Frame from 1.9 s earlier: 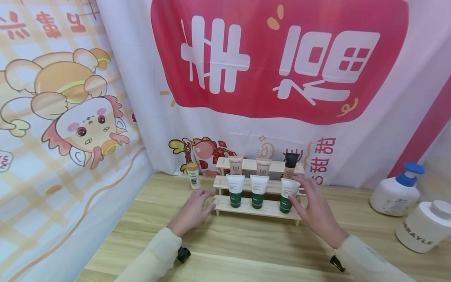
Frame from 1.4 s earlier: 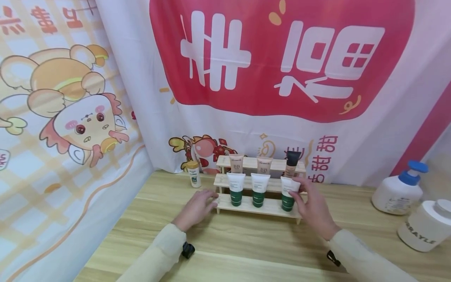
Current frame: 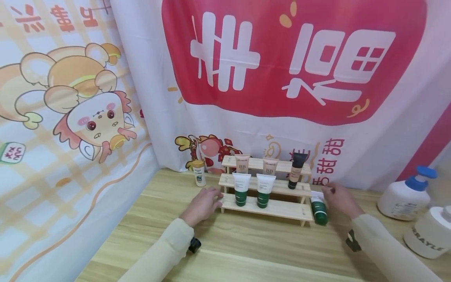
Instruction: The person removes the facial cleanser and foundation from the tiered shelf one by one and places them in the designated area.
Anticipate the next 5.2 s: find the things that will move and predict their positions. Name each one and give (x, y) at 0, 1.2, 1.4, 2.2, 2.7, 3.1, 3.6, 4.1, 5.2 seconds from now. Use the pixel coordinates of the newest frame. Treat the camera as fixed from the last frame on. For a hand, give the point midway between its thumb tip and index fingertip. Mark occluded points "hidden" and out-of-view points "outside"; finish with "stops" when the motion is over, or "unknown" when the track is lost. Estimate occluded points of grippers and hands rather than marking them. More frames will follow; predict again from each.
white and green cleanser tube: (264, 191) (264, 192) (279, 191) (339, 207) stops
white and green cleanser tube: (241, 190) (241, 190) (241, 190) (241, 190) (241, 190) (241, 190) (241, 190) (242, 191) (362, 205)
right hand: (319, 185) (262, 183) (279, 182) (333, 191) (335, 194) (310, 181) (241, 180) (239, 181) (352, 187)

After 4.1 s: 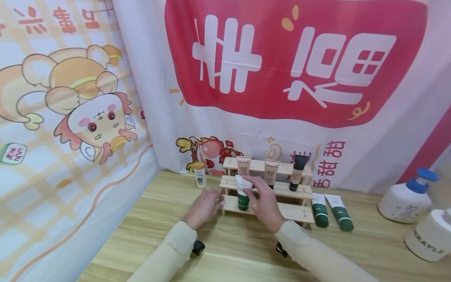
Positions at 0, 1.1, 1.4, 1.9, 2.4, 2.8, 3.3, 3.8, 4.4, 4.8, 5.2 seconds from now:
white and green cleanser tube: (243, 193) (363, 208) (360, 213) (361, 213) (362, 214) stops
black and beige foundation tube: (297, 172) (297, 172) (297, 172) (297, 172) (297, 172) (298, 173) (316, 187) (335, 252) (328, 256) stops
right hand: (240, 183) (353, 189) (351, 196) (349, 195) (309, 166) (296, 163) (313, 174) (319, 226) (322, 234) (318, 229) (290, 189)

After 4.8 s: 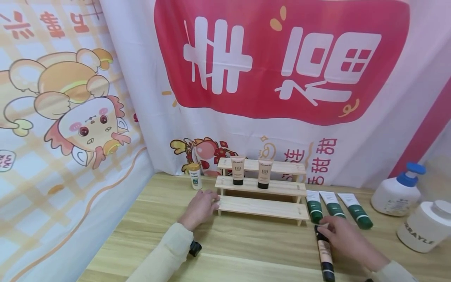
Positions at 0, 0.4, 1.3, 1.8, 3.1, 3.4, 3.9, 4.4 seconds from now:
beige BB cream tube: (264, 174) (264, 174) (266, 175) (316, 193) (350, 253) (351, 258) stops
right hand: (313, 226) (284, 187) (263, 167) (314, 184) (339, 236) (330, 222) (284, 189) (240, 168)

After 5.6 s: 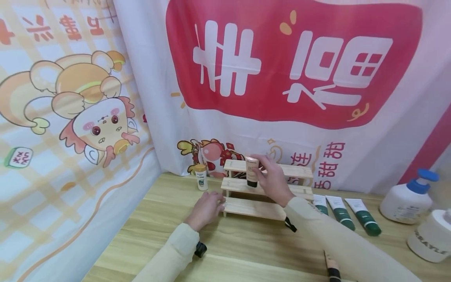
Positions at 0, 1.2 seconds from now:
beige BB cream tube: (252, 172) (389, 254)
right hand: (248, 162) (374, 233)

